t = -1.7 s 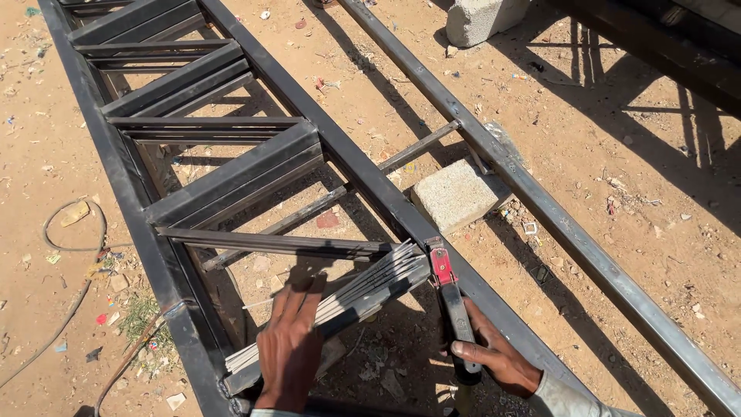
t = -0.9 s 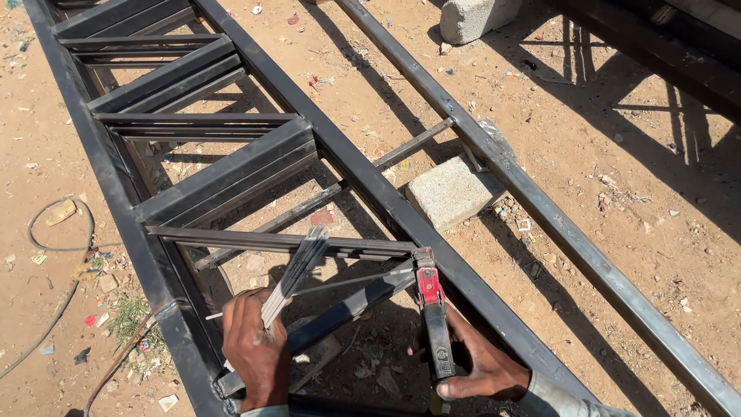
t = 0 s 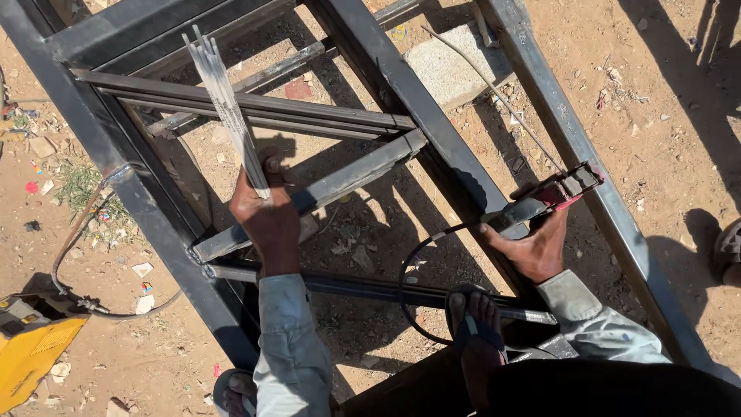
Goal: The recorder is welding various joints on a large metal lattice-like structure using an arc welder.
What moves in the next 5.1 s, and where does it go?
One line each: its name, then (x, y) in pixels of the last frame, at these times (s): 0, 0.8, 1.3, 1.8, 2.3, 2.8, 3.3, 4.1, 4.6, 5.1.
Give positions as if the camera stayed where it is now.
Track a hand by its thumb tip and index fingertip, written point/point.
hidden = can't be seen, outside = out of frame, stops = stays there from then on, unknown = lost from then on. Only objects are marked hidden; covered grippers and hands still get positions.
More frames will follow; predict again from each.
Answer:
bundle of grey welding rods: (235, 125) (477, 277) (388, 270) (239, 241) (196, 208) (246, 141) (306, 158) (507, 338) (509, 333) (508, 323)
red and black electrode holder with rod: (544, 199) (591, 228) (497, 270) (588, 201) (592, 209) (586, 206) (565, 213) (515, 267) (505, 262) (504, 256)
left hand: (276, 160)/(275, 149) (460, 280)/(467, 261) (418, 282)/(424, 285) (295, 243)/(318, 263) (170, 167)/(203, 191) (277, 125)/(291, 132) (331, 159)/(336, 168) (494, 329)/(485, 288) (489, 325)/(484, 284) (488, 319)/(485, 280)
right hand: (487, 234)/(546, 185) (524, 266)/(574, 214) (490, 280)/(510, 245) (521, 243)/(553, 215) (526, 249)/(555, 225) (524, 248)/(556, 227) (518, 254)/(550, 208) (511, 293)/(525, 245) (499, 287)/(514, 244) (499, 286)/(511, 238)

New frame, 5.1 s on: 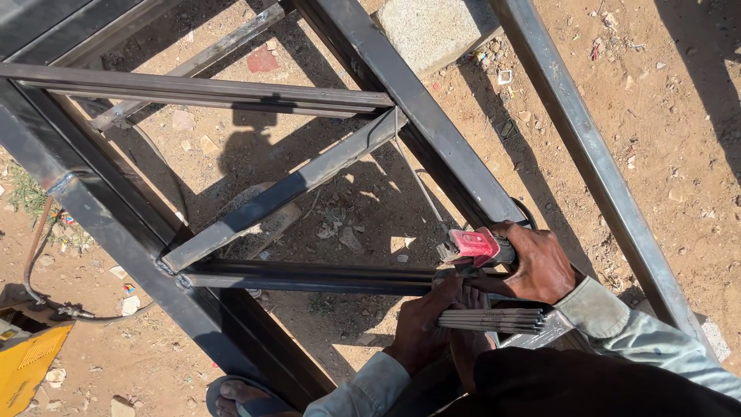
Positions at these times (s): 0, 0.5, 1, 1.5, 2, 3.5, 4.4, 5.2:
bundle of grey welding rods: (484, 320) (483, 321) (488, 304) (486, 313) (488, 313) stops
red and black electrode holder with rod: (482, 248) (504, 239) (498, 230) (483, 247) stops

